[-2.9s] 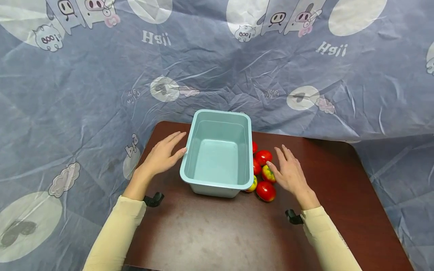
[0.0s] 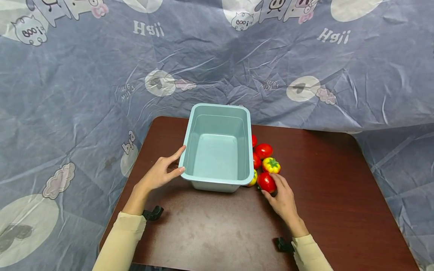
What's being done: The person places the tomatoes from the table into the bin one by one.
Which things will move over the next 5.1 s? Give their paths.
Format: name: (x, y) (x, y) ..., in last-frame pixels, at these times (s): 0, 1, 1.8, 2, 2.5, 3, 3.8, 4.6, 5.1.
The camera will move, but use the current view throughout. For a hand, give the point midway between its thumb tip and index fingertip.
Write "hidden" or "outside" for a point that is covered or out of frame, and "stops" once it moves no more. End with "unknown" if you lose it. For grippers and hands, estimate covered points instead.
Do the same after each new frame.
red and yellow tomato: (267, 182) (267, 176) (267, 170) (266, 168) (266, 165) (265, 162) (261, 158) (250, 156) (233, 162)
right hand: (271, 183) (273, 177) (274, 172) (274, 169) (274, 165) (274, 162) (269, 159) (258, 156) (256, 157)

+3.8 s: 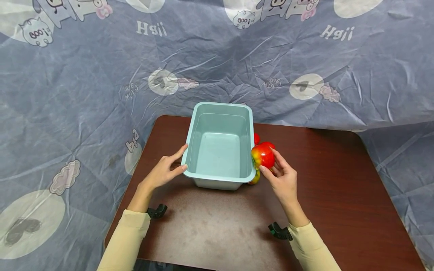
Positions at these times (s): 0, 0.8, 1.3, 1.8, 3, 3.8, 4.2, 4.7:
red and yellow tomato: (263, 157) (252, 154) (235, 160) (231, 173) stops
red and yellow tomato: (256, 178) (256, 178) (256, 178) (256, 178) (256, 178) (256, 176) (257, 174) (260, 168)
right hand: (271, 158) (259, 155) (257, 156) (263, 157) (264, 171) (260, 174) (261, 173) (266, 169)

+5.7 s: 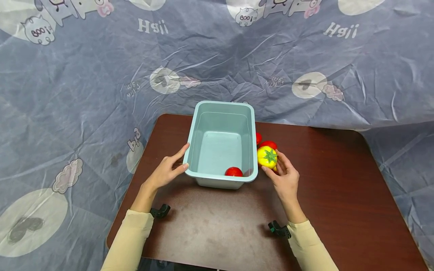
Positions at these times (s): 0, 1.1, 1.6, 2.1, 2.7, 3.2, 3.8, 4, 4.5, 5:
red and yellow tomato: (267, 157) (265, 151) (258, 148) (251, 146) (209, 135) stops
right hand: (275, 159) (275, 153) (267, 150) (260, 148) (264, 150) (272, 151) (285, 155) (290, 157) (286, 161) (283, 164)

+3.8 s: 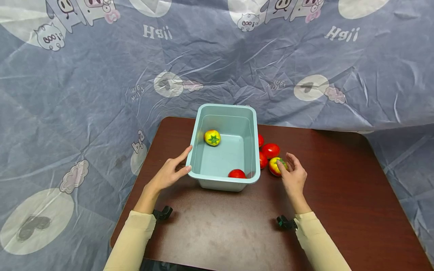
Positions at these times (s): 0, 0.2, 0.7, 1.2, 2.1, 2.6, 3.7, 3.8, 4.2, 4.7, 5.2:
red and yellow tomato: (277, 166) (277, 166) (278, 166) (277, 165) (274, 159) (271, 156) (268, 152) (267, 152) (261, 150) (255, 149) (212, 148)
right hand: (287, 157) (293, 159) (288, 163) (286, 166) (283, 160) (281, 158) (278, 154) (277, 153) (271, 151) stops

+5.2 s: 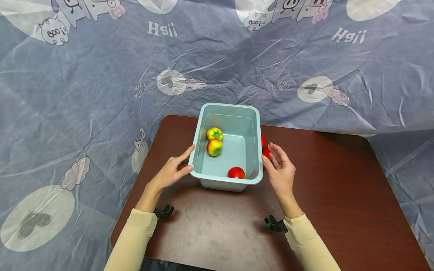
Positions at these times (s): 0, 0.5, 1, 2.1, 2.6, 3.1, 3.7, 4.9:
red and yellow tomato: (265, 161) (265, 161) (265, 161) (266, 161) (267, 159) (268, 157) (270, 156) (274, 149)
right hand: (273, 150) (277, 153) (273, 156) (269, 161) (271, 160) (273, 159) (277, 156) (283, 149)

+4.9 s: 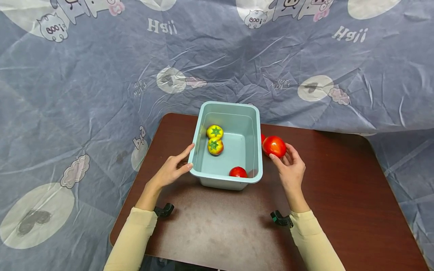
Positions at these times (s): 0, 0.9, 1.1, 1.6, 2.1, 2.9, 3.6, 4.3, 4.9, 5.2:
red and yellow tomato: (274, 148) (262, 145) (258, 144) (236, 154) stops
right hand: (283, 148) (271, 145) (268, 145) (271, 146) (282, 148) (286, 150) (283, 151) stops

